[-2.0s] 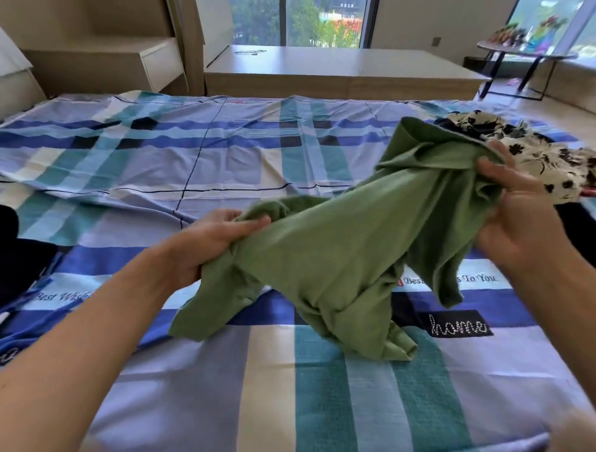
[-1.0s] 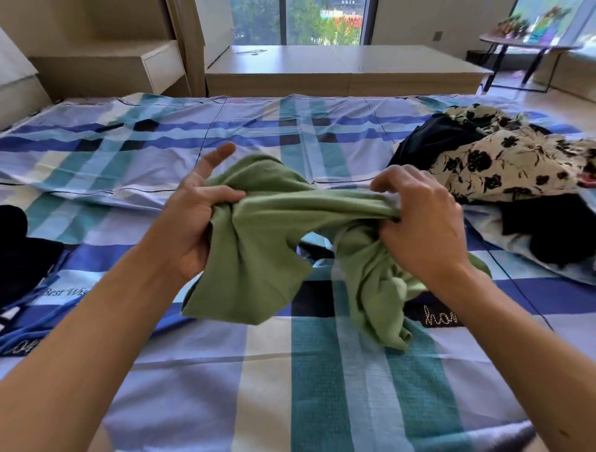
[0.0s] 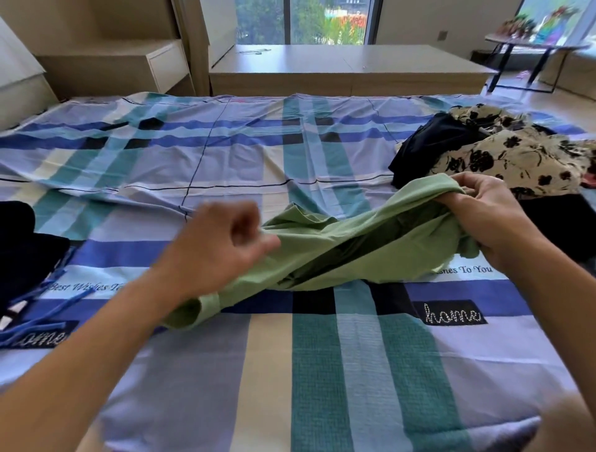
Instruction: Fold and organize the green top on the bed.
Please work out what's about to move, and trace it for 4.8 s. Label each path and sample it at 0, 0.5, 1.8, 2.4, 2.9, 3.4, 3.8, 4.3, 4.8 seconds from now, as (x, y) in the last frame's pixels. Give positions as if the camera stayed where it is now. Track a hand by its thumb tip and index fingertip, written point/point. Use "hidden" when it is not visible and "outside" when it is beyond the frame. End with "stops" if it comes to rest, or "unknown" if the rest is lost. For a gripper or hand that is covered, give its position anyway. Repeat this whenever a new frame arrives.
green short-sleeved top: (335, 250) (365, 225) (332, 251) (332, 244) (312, 265) (310, 261) (306, 259) (317, 182) outside
left hand: (281, 245)/(252, 244) (224, 270)/(209, 253) (240, 210)/(222, 196) (210, 174)/(206, 126) (220, 274)/(232, 248) (235, 256)/(232, 260) (214, 195)/(217, 200) outside unknown
right hand: (431, 186)/(430, 188) (448, 179)/(430, 184) (426, 217)/(420, 179) (450, 196)/(434, 152) (398, 265)/(397, 235) (350, 280)/(353, 245) (370, 247)/(362, 250) (412, 21)/(414, 7) unknown

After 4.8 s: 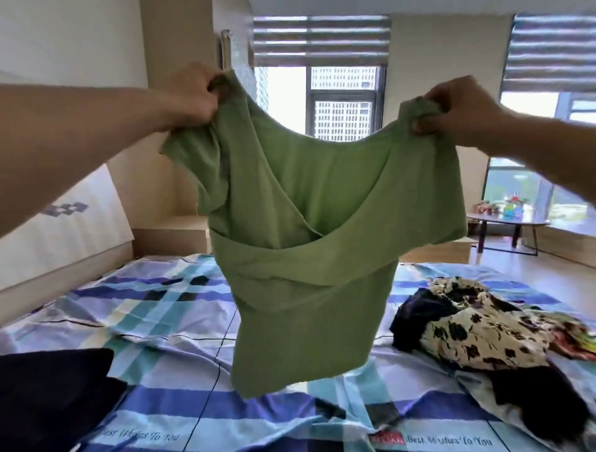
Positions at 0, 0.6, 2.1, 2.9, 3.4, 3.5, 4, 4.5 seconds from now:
green short-sleeved top: (312, 252) (326, 275) (292, 286) (296, 288) (304, 218) (296, 311) outside (313, 436)
left hand: (224, 89)/(231, 93) (234, 99)/(232, 129) (321, 126)/(312, 156) (244, 171)/(254, 174) (257, 167)/(247, 171) (233, 282)/(240, 285) (251, 431)/(266, 431) outside/(319, 436)
right hand: (410, 130)/(412, 113) (447, 98)/(432, 111) (311, 136)/(294, 133) (323, 167)/(319, 169) (329, 169)/(317, 161) (335, 293)/(318, 283) (330, 435)/(318, 417) outside/(318, 427)

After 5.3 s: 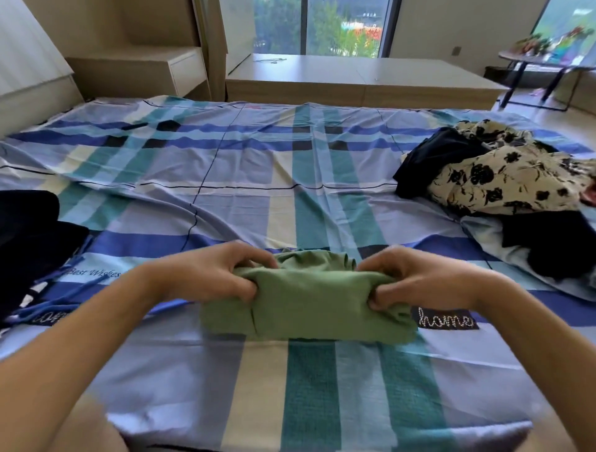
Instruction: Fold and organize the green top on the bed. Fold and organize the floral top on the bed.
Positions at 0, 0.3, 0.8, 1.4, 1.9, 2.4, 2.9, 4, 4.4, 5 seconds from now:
green short-sleeved top: (312, 298) (308, 269) (299, 282) (290, 281) (288, 269) (278, 272) (76, 178) outside outside hidden
left hand: (250, 299)/(283, 286) (260, 234)/(257, 224) (296, 293)/(296, 254) (284, 313)/(260, 343) (281, 262)/(276, 265) (270, 257)/(256, 237) (41, 150)/(53, 142) outside (14, 143)/(30, 141) (324, 214)/(324, 202)
right hand: (370, 307)/(360, 304) (357, 237)/(354, 224) (310, 288)/(308, 252) (333, 335)/(315, 257) (305, 306)/(286, 273) (298, 302)/(309, 236) (169, 200)/(171, 186) outside (53, 172)/(85, 140) (351, 209)/(359, 179)

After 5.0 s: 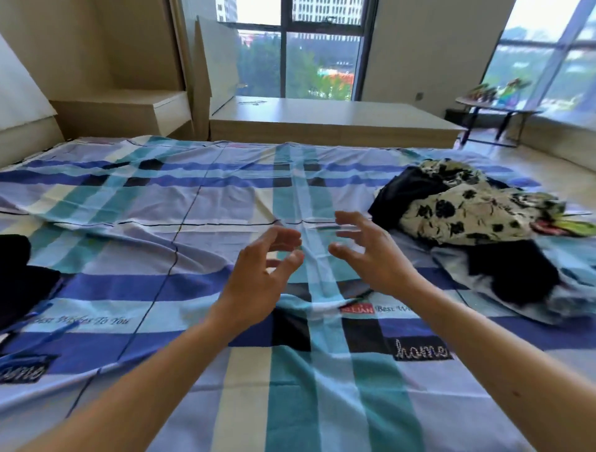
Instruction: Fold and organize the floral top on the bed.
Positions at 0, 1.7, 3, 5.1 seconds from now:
cream top with black flowers: (470, 212) (354, 328) (295, 280) (250, 300)
left hand: (302, 253)/(302, 241) (329, 295)/(339, 277) (233, 234)/(240, 231) (143, 261)/(137, 239)
right hand: (327, 246)/(334, 218) (336, 254)/(332, 245) (328, 342)/(305, 266) (270, 388)/(272, 373)

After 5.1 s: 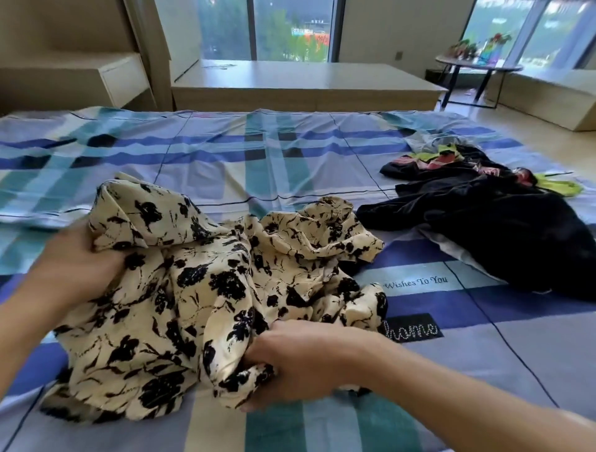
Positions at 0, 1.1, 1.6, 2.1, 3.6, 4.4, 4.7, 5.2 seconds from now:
cream top with black flowers: (223, 289) (195, 280) (217, 289) (229, 295) (217, 308) (199, 298) (172, 288) (197, 292)
left hand: (98, 253)/(88, 229) (141, 293)/(173, 286) (287, 300)/(285, 293) (237, 308)/(252, 303) (206, 294)/(199, 276) (201, 383)/(219, 304) (181, 320)/(212, 288) (140, 345)/(130, 271)
right hand: (243, 396)/(246, 375) (368, 224)/(372, 228) (375, 199)/(361, 218) (406, 193)/(409, 168) (355, 243)/(360, 226) (355, 226)/(341, 222) (333, 249)/(295, 237) (271, 316)/(243, 279)

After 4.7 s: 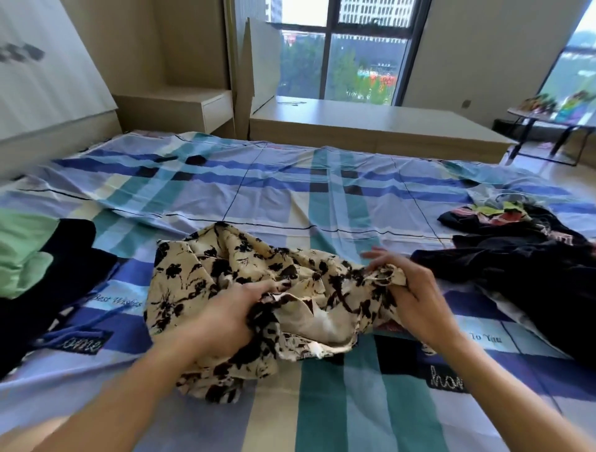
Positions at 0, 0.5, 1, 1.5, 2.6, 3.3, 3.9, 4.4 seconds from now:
cream top with black flowers: (256, 294) (264, 301) (356, 244) (408, 48) (341, 193) outside outside outside
left hand: (258, 321)/(285, 299) (213, 335)/(215, 273) (325, 141)/(329, 143) outside (217, 138)/(200, 133) unknown
right hand: (393, 286)/(360, 269) (322, 336)/(303, 298) (514, 185)/(501, 194) outside (434, 142)/(450, 149) unknown

